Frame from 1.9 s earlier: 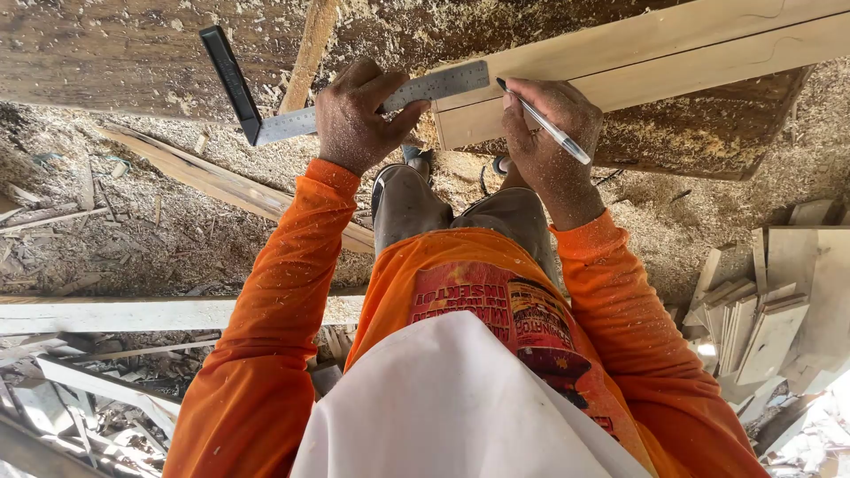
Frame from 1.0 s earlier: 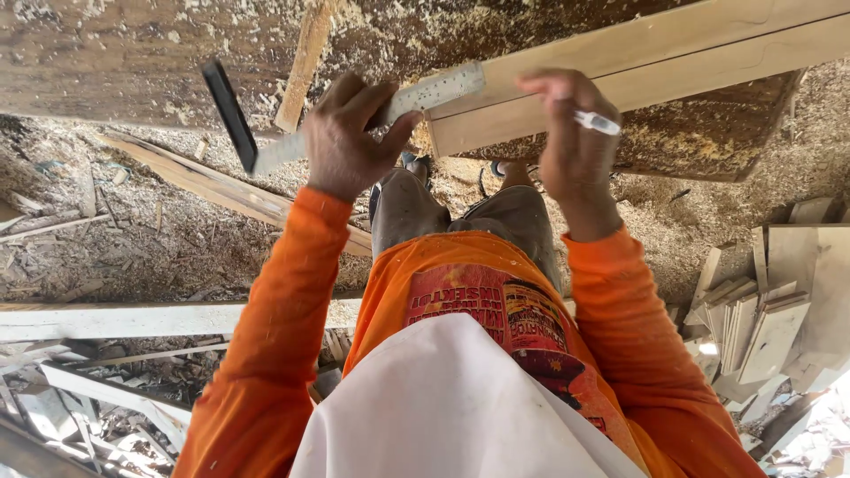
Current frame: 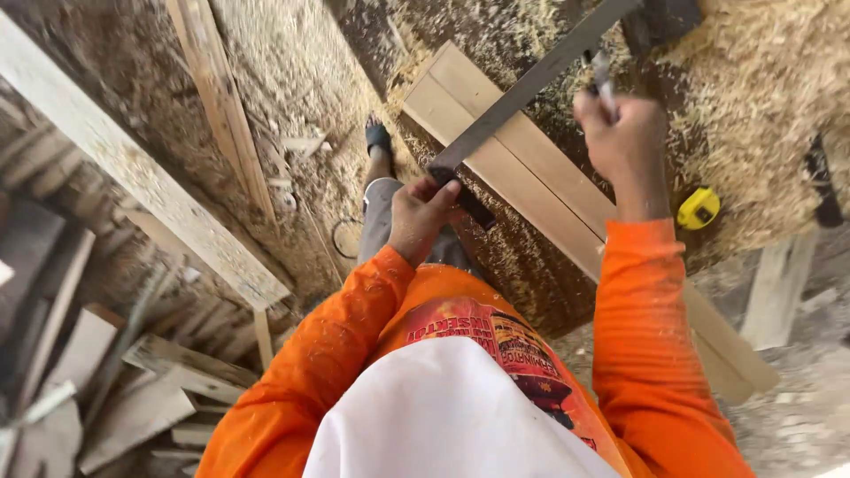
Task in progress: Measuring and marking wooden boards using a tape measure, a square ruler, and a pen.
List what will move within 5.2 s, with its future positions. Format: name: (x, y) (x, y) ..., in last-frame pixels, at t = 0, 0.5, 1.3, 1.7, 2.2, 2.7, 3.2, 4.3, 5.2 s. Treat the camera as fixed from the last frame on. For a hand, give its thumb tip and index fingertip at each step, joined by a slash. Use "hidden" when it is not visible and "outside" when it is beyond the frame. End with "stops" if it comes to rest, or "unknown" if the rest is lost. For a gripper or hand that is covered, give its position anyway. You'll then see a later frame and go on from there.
steel try square with black handle: (491, 119) (479, 120) (471, 116) (466, 121) (460, 126) (541, 68) (696, 45) (712, 73) (712, 73)
clear ballpoint pen with black tip: (602, 80) (558, 141) (572, 125) (483, 88) (511, 52) (717, 148) (782, 191) (654, 236) (516, 121)
yellow tape measure: (699, 208) (699, 208) (699, 208) (699, 208) (692, 186) (685, 163) (704, 175) hidden (447, 177)
left hand: (454, 186)/(458, 185) (459, 175)/(465, 178) (453, 169)/(460, 173) (454, 169)/(459, 173) (447, 173)/(454, 176) (478, 122)/(481, 124) (642, 43)/(623, 53) (610, 242)/(605, 210) (479, 131)/(480, 123)
right hand: (582, 97)/(591, 134) (544, 145)/(566, 165) (557, 128)/(560, 157) (446, 107)/(448, 118) (483, 63)/(483, 62) (690, 136)/(731, 125) (754, 173)/(771, 167) (627, 231)/(607, 233) (477, 162)/(516, 130)

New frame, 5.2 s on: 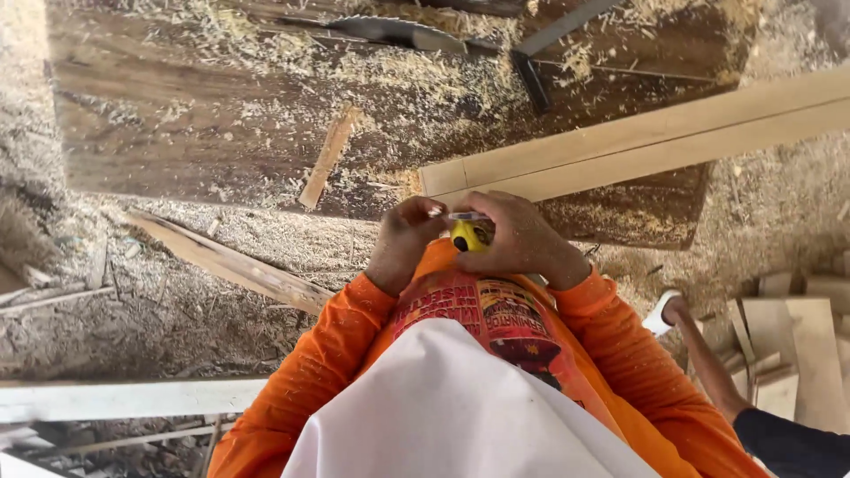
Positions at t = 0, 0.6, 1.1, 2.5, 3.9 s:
clear ballpoint pen with black tip: (461, 215) (710, 142) (671, 109) (625, 134) (630, 133)
yellow tape measure: (469, 235) (691, 153) (642, 124) (598, 148) (601, 148)
left hand: (451, 224)/(447, 219) (341, 208)/(344, 207) (392, 209)/(387, 204) (415, 179)/(418, 188) (419, 174)/(420, 185)
right hand: (462, 259)/(466, 217) (653, 163)/(671, 156) (623, 134)/(635, 124) (579, 152)/(590, 140) (582, 152)/(594, 142)

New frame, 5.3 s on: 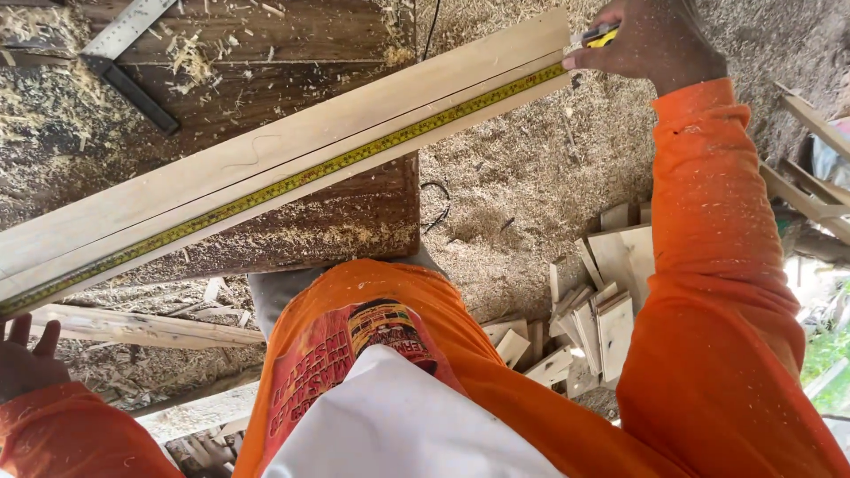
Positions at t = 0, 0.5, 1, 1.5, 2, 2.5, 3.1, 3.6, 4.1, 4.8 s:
clear ballpoint pen with black tip: (600, 32) (576, 45) (570, 48) (576, 51) (580, 51) (563, 80) (541, 119) (540, 121) (539, 121) (666, 87)
yellow tape measure: (606, 36) (584, 48) (582, 49) (586, 55) (589, 56) (597, 62) (611, 72) hidden hidden (634, 66)
right hand: (573, 66)/(601, 27) (563, 71)/(584, 41) (568, 73)/(586, 42) (571, 75)/(589, 54) (565, 77)/(578, 47) unknown

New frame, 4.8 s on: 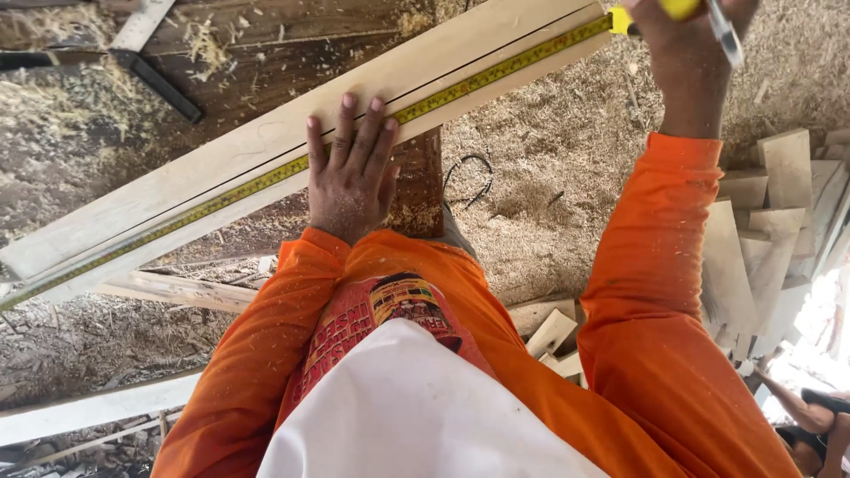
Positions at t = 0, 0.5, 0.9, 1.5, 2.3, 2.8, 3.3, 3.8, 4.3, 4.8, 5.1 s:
steel try square with black handle: (142, 25) (142, 25) (142, 25) (167, 17) (352, 65) (394, 72) (391, 75) (386, 71) (385, 73) stops
clear ballpoint pen with black tip: (722, 29) (512, 191) (402, 252) (326, 226) (448, 168) (465, 115) (464, 123) (464, 122) (508, 101) (443, 96) (461, 144)
yellow tape measure: (671, 8) (452, 179) (358, 248) (325, 193) (292, 215) stops
left hand: (390, 164)/(389, 119) (319, 209)/(325, 183) (201, 249)/(190, 226) (181, 76)/(147, 93) (381, 181)/(367, 144) (408, 166)/(389, 72) (398, 152)/(391, 84) (393, 153)/(389, 83) stops
right hand: (636, 12)/outside (411, 190)/(426, 180) (332, 255)/(361, 245) (299, 200)/(326, 185) (400, 170)/(395, 161) (414, 129)/(412, 131) (414, 135)/(413, 136) (412, 135)/(410, 135) (506, 77)/(471, 75) (406, 70)/(400, 60) (440, 156)/(444, 161)

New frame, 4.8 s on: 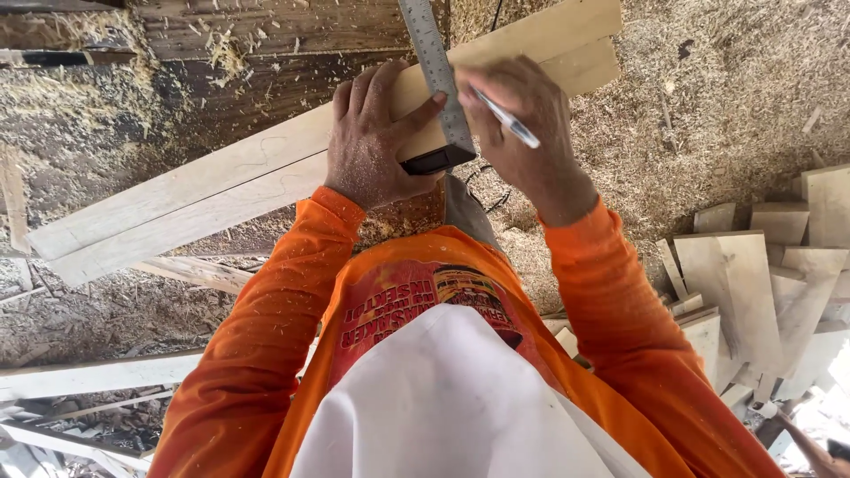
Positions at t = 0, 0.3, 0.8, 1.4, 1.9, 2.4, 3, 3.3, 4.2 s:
steel try square with black handle: (444, 96) (446, 94) (330, 59) (370, 131) (368, 136) (368, 134) (368, 131) (368, 132) (446, 59)
clear ballpoint pen with black tip: (502, 116) (515, 166) (435, 192) (684, 143) (632, 111) (607, 121) (594, 129) (578, 137) (507, 172)
left hand: (434, 170)/(442, 99) (438, 169)/(443, 95) (342, 96)/(368, 65) (388, 136)/(398, 93) (382, 145)/(392, 104) (382, 143)/(392, 102) (382, 142)/(392, 99) (383, 142)/(392, 101) (442, 126)/(433, 135)
right hand: (464, 85)/(459, 74) (492, 177)/(495, 181) (415, 205)/(426, 208) (674, 107)/(619, 103) (591, 75)/(586, 66) (568, 90)/(565, 79) (557, 99)/(559, 86) (546, 102)/(546, 98) (487, 189)/(476, 183)

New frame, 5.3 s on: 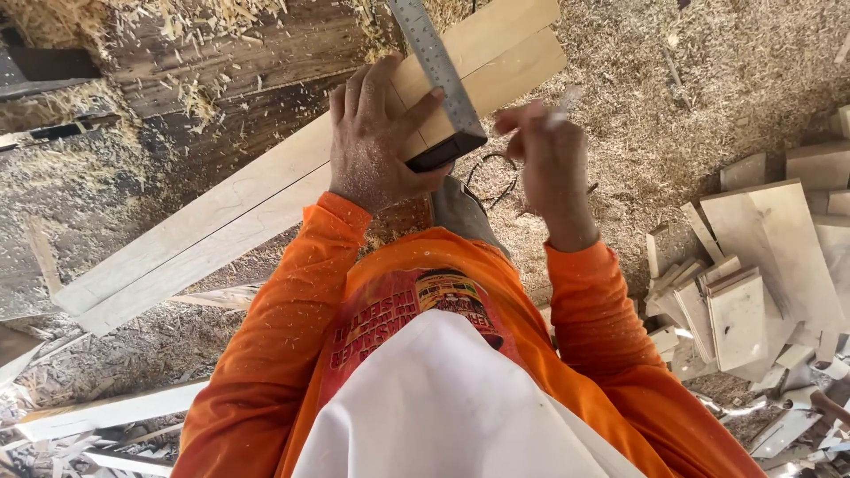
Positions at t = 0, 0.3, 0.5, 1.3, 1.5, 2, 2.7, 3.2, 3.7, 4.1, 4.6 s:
steel try square with black handle: (445, 82) (443, 83) (440, 80) (319, 99) (203, 46) (178, 40) stops
clear ballpoint pen with black tip: (560, 109) (529, 86) (480, 79) (495, 215) (375, 234) (269, 269) (199, 297) outside (627, 17) (626, 37) (567, 48)
yellow tape measure: (322, 256) (322, 256) (322, 256) (322, 256) (322, 256) (307, 266) (250, 305) (117, 333) (133, 325) (154, 309) (136, 317)
left hand: (445, 163)/(440, 94) (440, 171)/(437, 99) (439, 170)/(436, 100) (322, 175)/(310, 157) (196, 94)/(177, 74) (72, 224)/(73, 226) (212, 349)/(195, 304) (151, 315)/(131, 325) (170, 299)/(151, 315) (173, 295)/(154, 312) (175, 290)/(155, 307)
right hand: (528, 113)/(512, 121) (507, 65)/(500, 56) (455, 71)/(449, 51) (484, 215)/(491, 219) (378, 263)/(381, 229) (291, 304)/(273, 263) (233, 358)/(221, 310) outside (547, 16)/(572, 5) (580, 26)/(567, 24) (478, 64)/(527, 25)

